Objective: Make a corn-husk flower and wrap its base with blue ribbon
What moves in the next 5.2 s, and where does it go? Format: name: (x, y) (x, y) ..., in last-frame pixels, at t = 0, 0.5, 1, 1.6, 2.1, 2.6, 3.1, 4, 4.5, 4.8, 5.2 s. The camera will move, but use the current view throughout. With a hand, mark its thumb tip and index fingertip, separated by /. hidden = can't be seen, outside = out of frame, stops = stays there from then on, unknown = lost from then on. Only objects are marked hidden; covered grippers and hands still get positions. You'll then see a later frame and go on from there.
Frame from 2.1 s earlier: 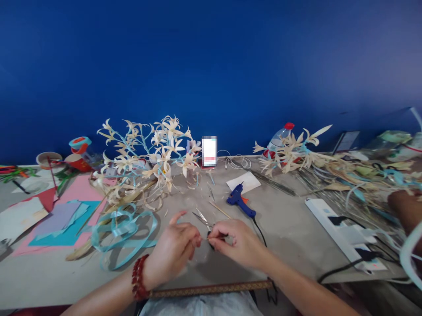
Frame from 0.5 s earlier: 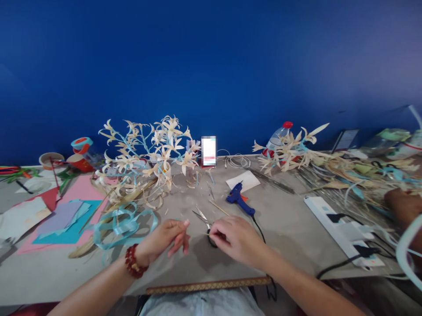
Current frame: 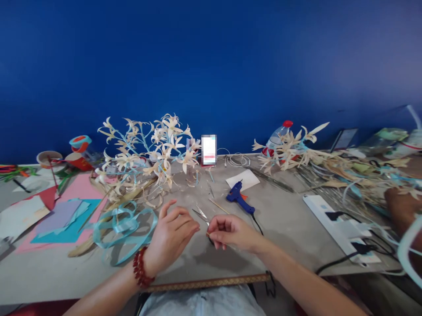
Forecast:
thin pale corn-husk strip: (204, 232) (207, 226) (201, 228) (209, 228) (200, 227) (197, 228) (197, 229) (206, 232) (196, 231) (194, 228) (197, 227)
left hand: (197, 227)/(203, 230) (191, 222)/(195, 223) (200, 225)/(198, 229) (197, 223)/(195, 228) (194, 225)/(198, 224) (194, 222)/(195, 223) (194, 222)/(198, 224) (199, 240)/(206, 239) (194, 229)/(198, 226) (194, 228)/(199, 231) (194, 225)/(197, 228)
right hand: (209, 236)/(212, 236) (209, 229)/(211, 229) (207, 235)/(201, 237) (210, 228)/(210, 228) (209, 228)/(200, 223) (206, 231)/(197, 229) (204, 229)/(198, 229) (206, 223)/(207, 218) (201, 238)/(198, 235) (202, 238)/(196, 237) (207, 230)/(202, 229)

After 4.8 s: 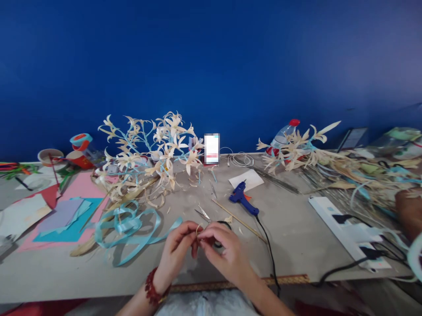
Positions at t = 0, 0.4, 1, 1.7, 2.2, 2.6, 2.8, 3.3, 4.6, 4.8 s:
thin pale corn-husk strip: (197, 232) (200, 230) (202, 231) (204, 233) (205, 236) (211, 232) stops
left hand: (197, 231)/(202, 235) (197, 229)/(200, 231) (200, 228)/(202, 238) (204, 232)/(203, 243) (203, 233)/(206, 240) (205, 237)/(210, 231) (207, 239)/(211, 234) (208, 236)/(213, 236) (201, 238)/(203, 247) (199, 242)/(202, 251)
right hand: (206, 242)/(199, 241) (210, 233)/(205, 233) (213, 235)/(207, 236) (211, 236)/(203, 233) (209, 229)/(208, 234) (218, 218)/(215, 223) (222, 215)/(220, 221) (214, 218)/(212, 223) (212, 225)/(215, 235) (211, 225)/(213, 236)

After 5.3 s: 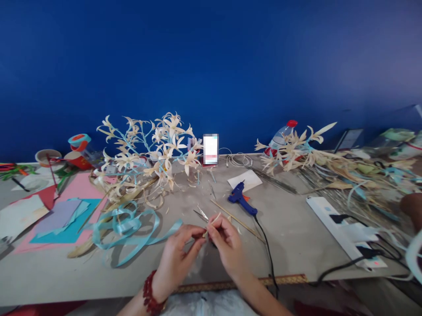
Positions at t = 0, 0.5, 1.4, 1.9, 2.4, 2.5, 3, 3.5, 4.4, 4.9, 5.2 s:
thin pale corn-husk strip: (208, 230) (207, 231) (210, 232) (209, 231) (207, 231) (208, 231) (212, 235) (207, 232) (211, 234) (209, 230) (216, 227)
left hand: (203, 240)/(206, 234) (201, 239)/(204, 241) (198, 238)/(201, 238) (195, 239)/(199, 231) (195, 239)/(196, 224) (196, 238)/(195, 224) (194, 239)/(193, 227) (190, 237)/(196, 231) (193, 237)/(200, 238) (193, 237)/(200, 241) (197, 236)/(204, 232)
right hand: (210, 225)/(212, 235) (209, 227)/(212, 239) (211, 230)/(213, 240) (211, 228)/(212, 238) (201, 241)/(201, 238) (201, 240)/(203, 239) (204, 239)/(203, 241) (206, 232)/(207, 240) (208, 234)/(208, 244) (212, 230)/(212, 234) (217, 227)/(218, 228)

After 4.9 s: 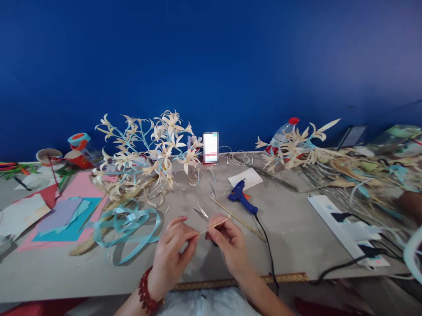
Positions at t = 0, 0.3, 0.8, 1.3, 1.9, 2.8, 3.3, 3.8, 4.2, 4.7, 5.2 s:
thin pale corn-husk strip: (208, 229) (216, 226) (213, 229) (202, 237) (201, 237) (202, 236) (205, 235) (200, 234) (200, 236) (204, 234) (205, 232)
left hand: (192, 237)/(200, 240) (197, 235)/(203, 231) (194, 233)/(204, 229) (199, 233)/(198, 236) (199, 233)/(200, 237) (197, 235)/(204, 236) (199, 236)/(204, 238) (199, 230)/(198, 235) (199, 231)/(199, 234) (205, 239)/(204, 234) (202, 236)/(205, 232)
right hand: (211, 229)/(211, 234) (217, 227)/(217, 227) (215, 231)/(213, 232) (208, 238)/(204, 239) (207, 231)/(205, 237) (204, 233)/(205, 241) (206, 238)/(210, 245) (209, 239)/(202, 238) (207, 235)/(202, 236) (209, 231)/(208, 235) (211, 228)/(211, 232)

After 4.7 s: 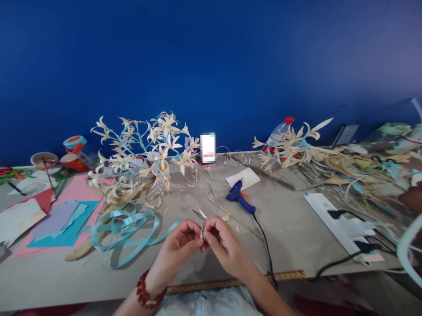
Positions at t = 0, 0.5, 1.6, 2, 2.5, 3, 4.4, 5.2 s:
right hand: (206, 231)/(205, 235) (209, 228)/(208, 233) (212, 227)/(211, 232) (212, 227)/(211, 231) (212, 227)/(210, 228) (207, 232)/(210, 237) (216, 231)/(216, 240) (207, 233)/(207, 236)

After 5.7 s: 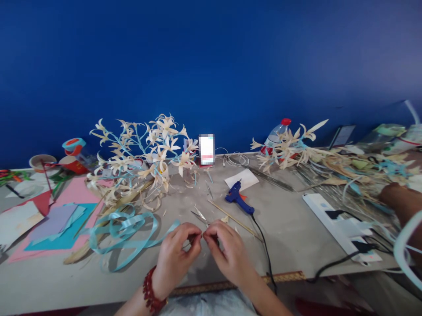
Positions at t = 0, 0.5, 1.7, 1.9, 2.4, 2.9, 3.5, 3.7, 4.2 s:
left hand: (196, 237)/(201, 237) (198, 236)/(201, 235) (200, 233)/(203, 239) (198, 232)/(204, 235) (197, 238)/(203, 239) (195, 235)/(199, 233) (194, 232)/(197, 233) (195, 231)/(199, 233) (182, 223)/(185, 226)
right hand: (208, 236)/(205, 242) (210, 236)/(209, 241) (214, 236)/(212, 242) (214, 235)/(213, 240) (212, 238)/(210, 244) (207, 237)/(208, 243) (198, 238)/(199, 242) (197, 237)/(198, 240) (216, 202)/(215, 204)

